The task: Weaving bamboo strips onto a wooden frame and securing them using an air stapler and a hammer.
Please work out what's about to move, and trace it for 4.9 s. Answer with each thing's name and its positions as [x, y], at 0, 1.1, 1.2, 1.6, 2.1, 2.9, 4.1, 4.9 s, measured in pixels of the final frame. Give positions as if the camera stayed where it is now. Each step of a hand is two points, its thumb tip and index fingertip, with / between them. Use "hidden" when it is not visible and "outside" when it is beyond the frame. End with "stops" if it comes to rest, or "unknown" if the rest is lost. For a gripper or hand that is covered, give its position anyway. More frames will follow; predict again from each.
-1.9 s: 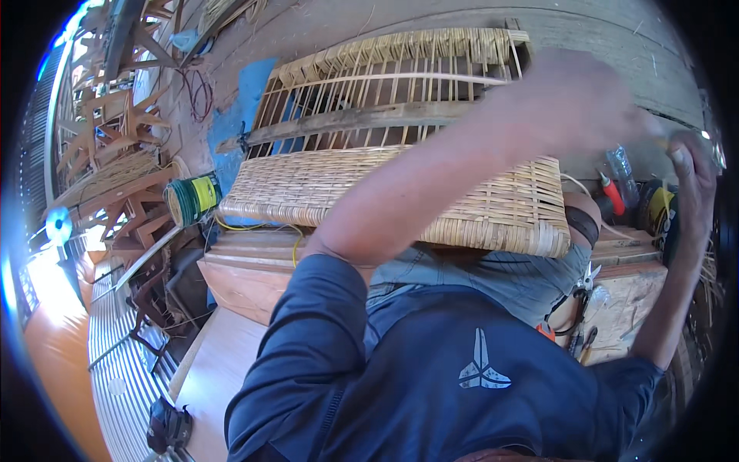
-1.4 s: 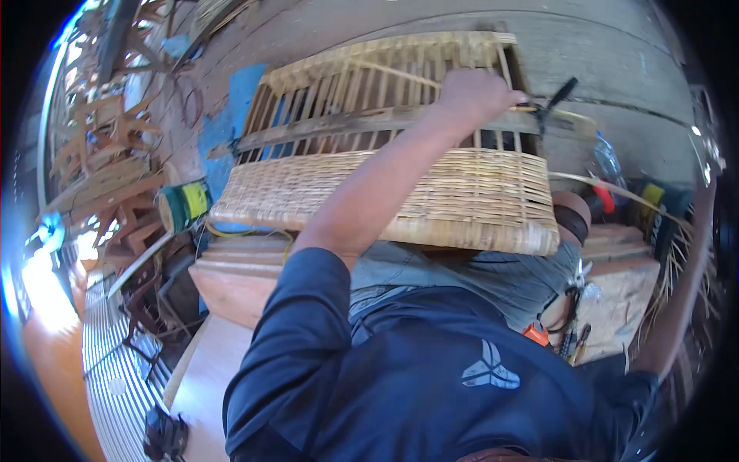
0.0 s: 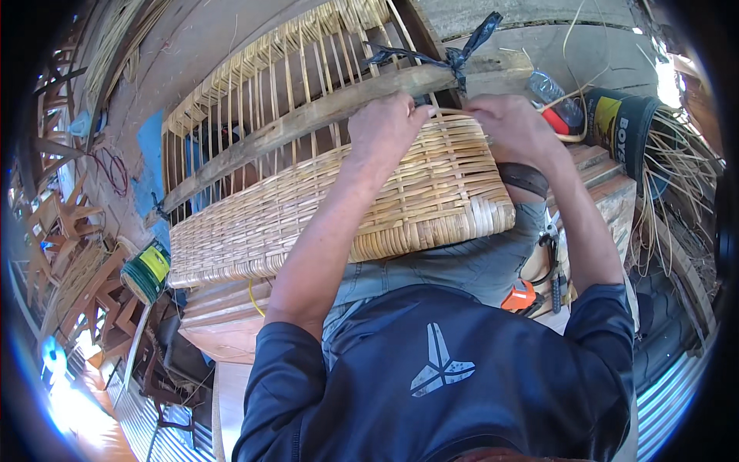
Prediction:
long thin bamboo strip: [453, 111] [413, 112] [408, 119] [398, 117] [364, 126] [317, 142] [354, 137] [398, 122]
left hand: [419, 110]/[407, 119] [380, 126]/[376, 127] [379, 127]/[376, 128] [377, 122]/[370, 128] [342, 132]/[339, 137] [292, 151]/[293, 157] [172, 222]/[161, 209] [252, 183]/[241, 194]
right hand: [478, 116]/[474, 111] [425, 112]/[429, 111] [423, 115]/[422, 113] [410, 107]/[410, 102] [375, 120]/[384, 116] [324, 136]/[338, 132] [506, 101]/[508, 94] [609, 110]/[609, 104]

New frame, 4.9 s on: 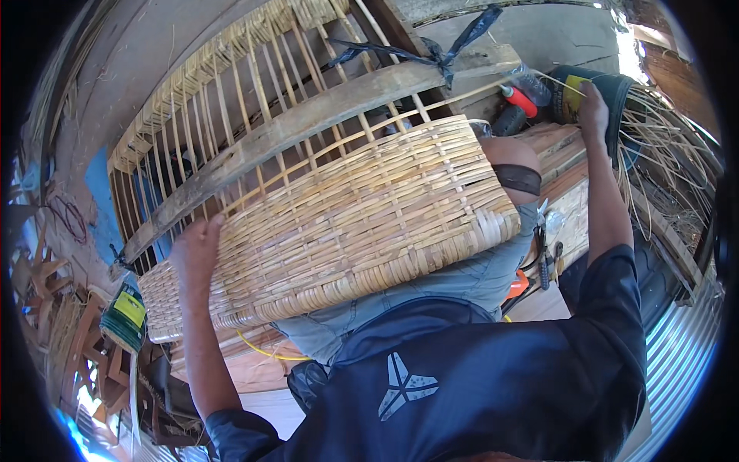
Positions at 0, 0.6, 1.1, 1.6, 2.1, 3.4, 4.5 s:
wooden frame with woven bamboo panel: [309, 167] [309, 167] [309, 167] [309, 167] [309, 167] [319, 162] [293, 163]
long thin bamboo strip: [369, 129] [350, 145] [313, 161] [310, 162] [325, 156] [345, 147] [287, 146]
hammer with dark patterned grip: [543, 258] [543, 258] [543, 258] [543, 258] [543, 258] [543, 258] [555, 274]
left hand: [214, 223]/[205, 236] [192, 244]/[185, 227] [236, 217]/[227, 217] [239, 217]/[231, 216] [109, 349]/[108, 345] [187, 219]/[186, 225] [186, 210]/[183, 216]
right hand: [582, 90]/[581, 83] [584, 81]/[585, 72] [576, 83]/[576, 75] [577, 83]/[578, 78] [490, 90]/[485, 78] [459, 130]/[462, 102] [550, 270]/[558, 262]

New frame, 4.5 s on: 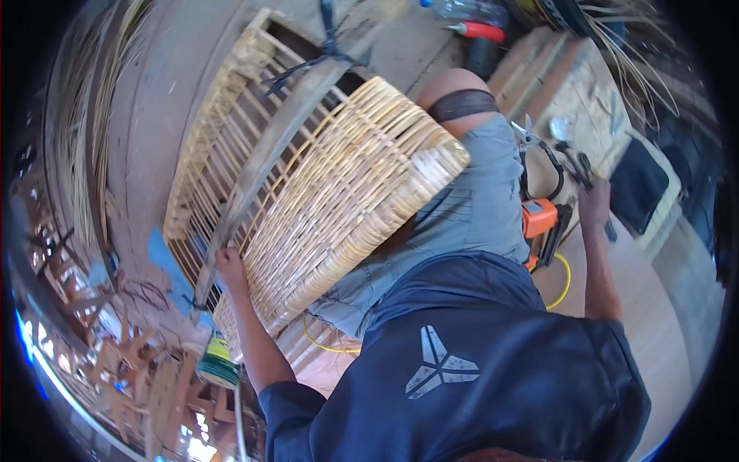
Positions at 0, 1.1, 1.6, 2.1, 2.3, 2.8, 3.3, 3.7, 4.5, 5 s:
wooden frame with woven bamboo panel: [303, 179] [311, 179] [298, 181] [298, 181] [298, 181] [298, 181] [268, 217] [266, 210] [261, 209] [293, 293]
long thin bamboo strip: [294, 167] [304, 162] [302, 163] [266, 189] [261, 196] [260, 211] [246, 234] [246, 234] hidden hidden
hammer with dark patterned grip: [592, 192] [455, 100] [431, 47] [343, 96] [332, 106] [351, 80] [584, 158] [570, 160] stops
left hand: [228, 247]/[230, 253] [226, 257]/[225, 258] [216, 254]/[210, 249] [325, 139]/[328, 118] [320, 148]/[324, 132] [293, 189]/[295, 167] [412, 218]/[375, 179] [403, 202]/[395, 165] [401, 243]/[397, 217] [331, 331]/[310, 338]
right hand: [587, 189]/[591, 177] [424, 79]/[440, 104] [431, 69]/[438, 50] [370, 97]/[352, 90] [361, 106]/[351, 102] [386, 80]/[357, 68] [582, 173]/[587, 162] [548, 46]/[532, 30] outside [570, 84]/outside

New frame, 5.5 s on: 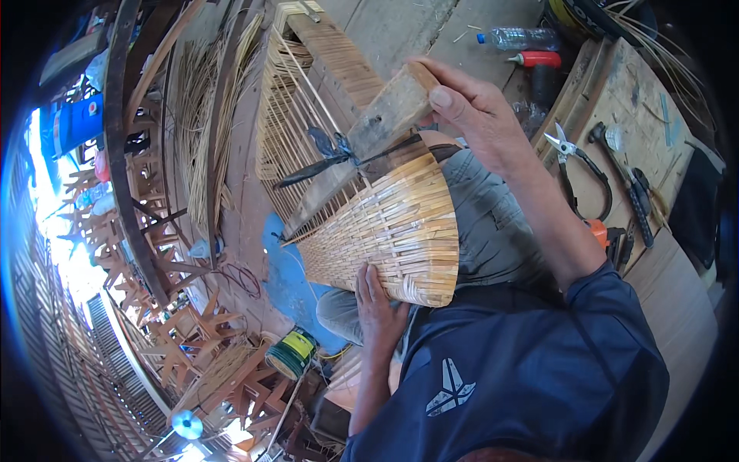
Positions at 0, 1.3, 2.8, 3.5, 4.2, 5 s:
wooden frame with woven bamboo panel: [346, 185] [360, 140] [341, 202] [317, 208] [337, 177] [364, 142]
left hand: [407, 296]/[372, 268] [483, 308]/[481, 285] [319, 217]/[317, 217] [315, 221]/[312, 222] [408, 192]/[381, 162] [394, 207]/[363, 176]
right hand: [435, 91]/[406, 64] [483, 190]/[478, 167] [382, 209]/[360, 180] [377, 207]/[350, 187] [413, 190]/[421, 140] [449, 176]/[429, 139]

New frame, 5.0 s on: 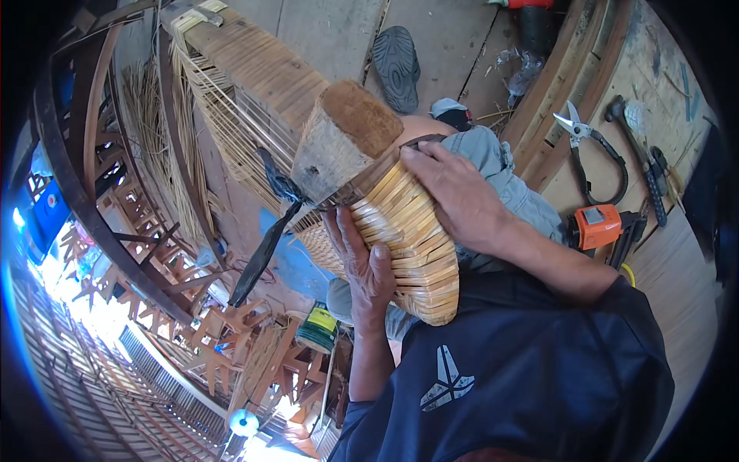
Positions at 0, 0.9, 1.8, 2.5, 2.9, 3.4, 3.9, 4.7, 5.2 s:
wooden frame with woven bamboo panel: [329, 179] [318, 232] [317, 239] [325, 223] [325, 209] [314, 222] [310, 219] [314, 231] [311, 252]
left hand: [383, 245]/[340, 208] [401, 302]/[369, 265] [437, 296]/[397, 255] [383, 302]/[376, 280] [409, 294]/[398, 278] [344, 282]/[351, 275] [343, 276]/[351, 267] [344, 279]/[353, 269] [342, 283]/[350, 272]
right hand: [441, 189]/[409, 152] [452, 150]/[438, 123] [454, 145]/[440, 122] [449, 141]/[441, 115] [450, 127]/[446, 100] [421, 130]/[428, 93] [356, 140]/[405, 81] [350, 145]/[399, 112] [351, 178]/[383, 121]

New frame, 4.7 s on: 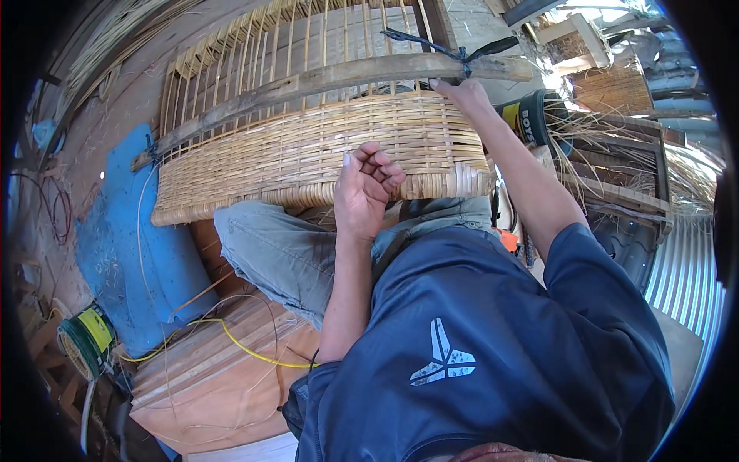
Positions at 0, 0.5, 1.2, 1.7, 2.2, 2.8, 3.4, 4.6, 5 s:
wooden frame with woven bamboo panel: [323, 110] [338, 108] [360, 101] [372, 100] [354, 103] [362, 106] [377, 92] [401, 95] [406, 96]
left hand: [344, 157]/[374, 148] [339, 159]/[368, 149] [460, 161]/[451, 153] [442, 162]/[439, 157] [452, 196]/[438, 177] [460, 207]/[444, 187] [436, 167]/[433, 152] [431, 120]/[420, 94] [429, 116]/[416, 92]
right hand: [435, 86]/[454, 100] [441, 92]/[454, 95] [429, 85]/[444, 96] [428, 87]/[449, 94] [431, 87]/[454, 86] [435, 82]/[462, 87] [484, 111]/[472, 114] [528, 193]/[528, 189] [533, 217]/[533, 214]

